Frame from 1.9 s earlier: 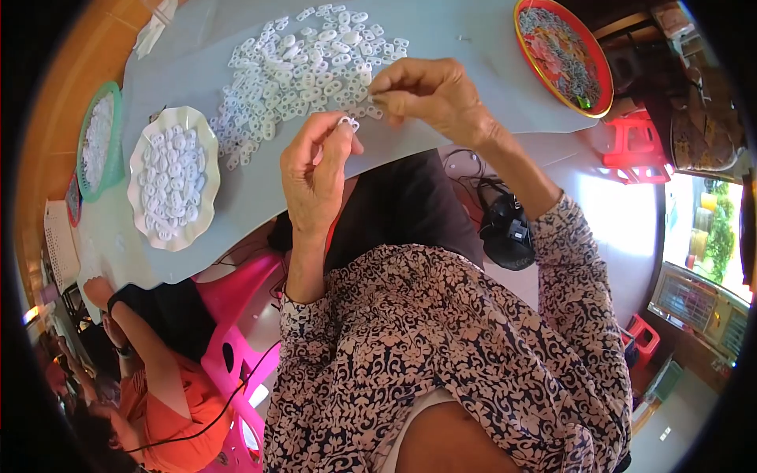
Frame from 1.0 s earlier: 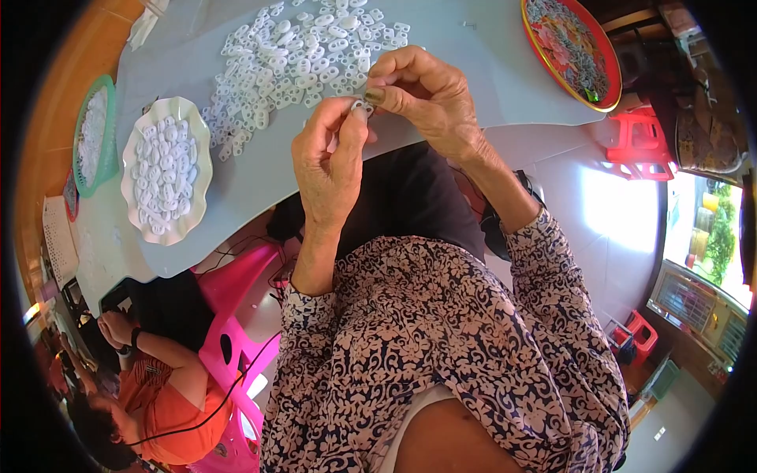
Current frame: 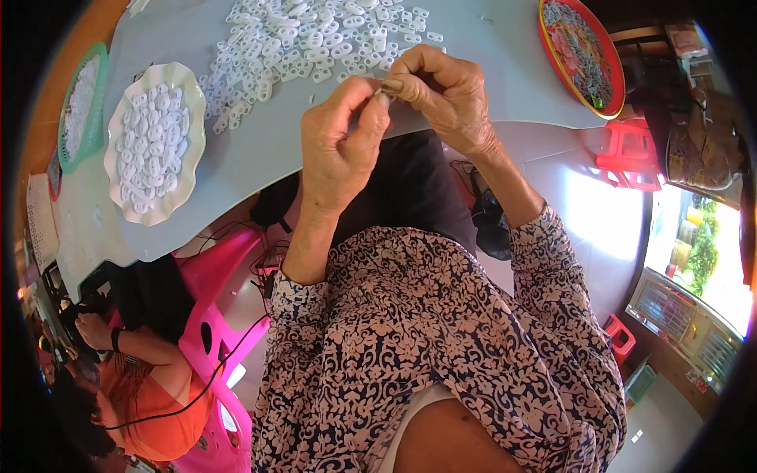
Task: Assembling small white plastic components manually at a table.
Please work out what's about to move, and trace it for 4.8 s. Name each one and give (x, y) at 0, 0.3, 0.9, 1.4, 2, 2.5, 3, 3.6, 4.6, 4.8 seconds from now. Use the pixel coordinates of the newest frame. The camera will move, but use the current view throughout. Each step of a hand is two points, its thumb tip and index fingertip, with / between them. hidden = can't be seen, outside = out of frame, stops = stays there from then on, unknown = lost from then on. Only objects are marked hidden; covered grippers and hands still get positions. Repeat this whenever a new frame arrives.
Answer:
white plastic clip piece: (382, 91) (382, 92) (378, 90) (375, 87) (376, 75) (376, 73) (376, 73) (374, 67) (380, 70) (380, 70)
left hand: (387, 93)/(384, 94) (381, 96)/(383, 99) (379, 98)/(380, 97) (380, 96)/(380, 95) (313, 64)/(313, 45) (304, 59)/(309, 45) (314, 75)/(316, 56) (330, 51)/(330, 45) (350, 57)/(359, 63) (348, 58)/(350, 65)
right hand: (388, 81)/(389, 81) (393, 77)/(390, 81) (389, 76)/(392, 82) (385, 81)/(384, 80) (382, 77)/(380, 74) (381, 78)/(376, 74) (382, 78)/(377, 74) (381, 74)/(376, 69) (382, 81)/(376, 53) (381, 81)/(376, 53)

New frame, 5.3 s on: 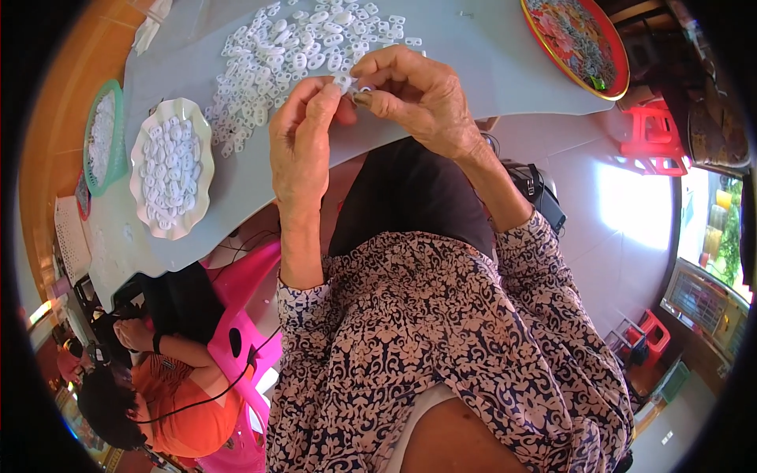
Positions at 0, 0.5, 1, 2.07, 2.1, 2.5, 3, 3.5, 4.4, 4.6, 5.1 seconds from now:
white plastic clip piece: (363, 91) (363, 92) (365, 92) (359, 101) (359, 102) (364, 109) (362, 99) (356, 46) hidden hidden hidden
white plastic clip piece: (343, 82) (346, 81) (354, 84) (356, 96) (356, 97) (363, 105) (360, 96) (356, 43) hidden hidden hidden
left hand: (332, 84)/(345, 87) (332, 80)/(344, 87) (343, 84)/(346, 97) (336, 89)/(336, 111) (338, 90)/(337, 112) (346, 99)/(343, 119) (350, 102)/(355, 115) (357, 117)/(362, 121) (382, 140)/(381, 137) (379, 140)/(375, 138) (374, 134)/(371, 133)
right hand: (364, 97)/(359, 73) (367, 99)/(359, 71) (369, 100)/(357, 72) (350, 121)/(353, 85) (351, 121)/(354, 85) (357, 124)/(366, 95) (367, 99)/(357, 90) (367, 44)/(362, 34) (369, 40)/(368, 33) (408, 24)/(407, 17) (428, 60)/(423, 53)

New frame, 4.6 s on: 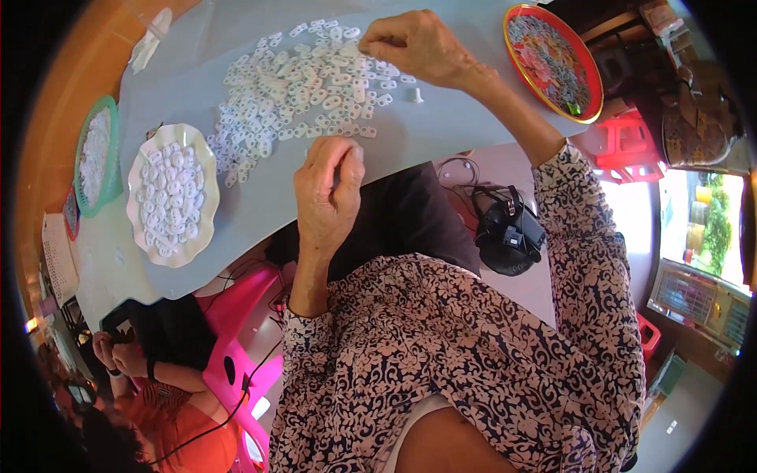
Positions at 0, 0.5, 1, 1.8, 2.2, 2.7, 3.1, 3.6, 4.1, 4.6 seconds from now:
white plastic clip piece: hidden hidden hidden hidden (348, 135) (352, 134) (352, 137) (354, 122) stops
left hand: (356, 153)/(354, 153) (352, 148)/(350, 149) (348, 132)/(348, 134) (347, 123)/(351, 127) (343, 136)/(349, 135) (344, 136)/(348, 135) (349, 137)/(353, 135) (348, 122)/(352, 125) (351, 121)/(354, 128) (353, 122)/(359, 125)
right hand: (369, 50)/(368, 46) (392, 81)/(387, 75) (379, 93)/(381, 93) (364, 116)/(365, 112) (489, 50)/(489, 49) (489, 63)/(493, 63) (497, 60)/(506, 63) (373, 115)/(364, 113) (364, 108)/(354, 91) (366, 108)/(359, 90)

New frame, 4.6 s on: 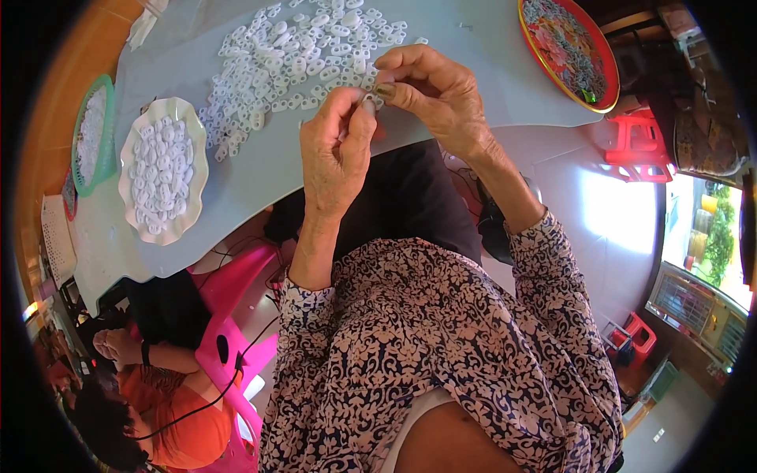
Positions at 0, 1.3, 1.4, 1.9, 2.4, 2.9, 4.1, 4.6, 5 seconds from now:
white plastic clip piece: (373, 101) (379, 105) (380, 103) (374, 110) (378, 117) (326, 120) (348, 137) stops
small metal pin: (374, 91) (378, 99) (380, 97) (363, 102) (346, 107) (328, 113) (354, 130) stops
left hand: (368, 103)/(374, 105) (380, 114)/(376, 112) (381, 112)/(376, 108) (376, 112)/(378, 112) (373, 119)/(376, 116) (326, 125)/(332, 116) (342, 143)/(345, 137) stops
right hand: (385, 89)/(378, 67) (386, 99)/(387, 99) (389, 99)/(390, 97) (422, 62)/(418, 62) (485, 28)/(485, 24) (405, 74)/(399, 67) (462, 66)/(466, 65) (471, 54)/(474, 51) (400, 80)/(404, 79)

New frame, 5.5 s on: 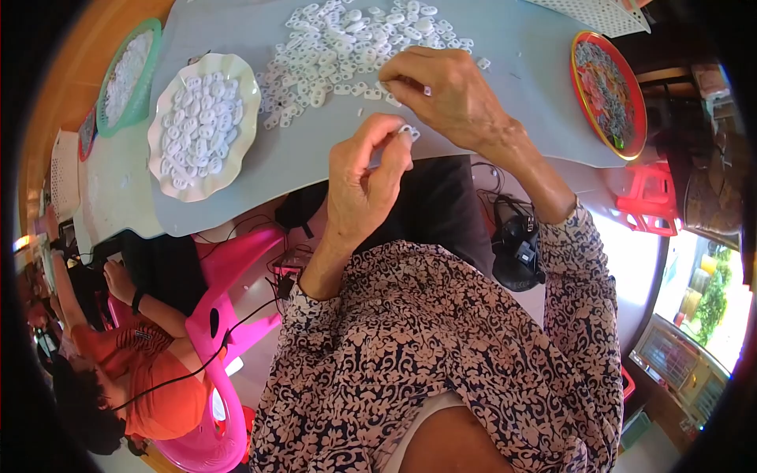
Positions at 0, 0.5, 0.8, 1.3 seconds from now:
white plastic clip piece: (409, 132) (400, 140) (398, 135) (395, 124)
left hand: (405, 137)/(406, 132) (393, 146)/(400, 140) (393, 139)/(398, 134) (391, 127)/(394, 121)
right hand: (395, 84)/(391, 78) (372, 80)/(367, 72) (411, 77)/(411, 70) (436, 105)/(435, 95)

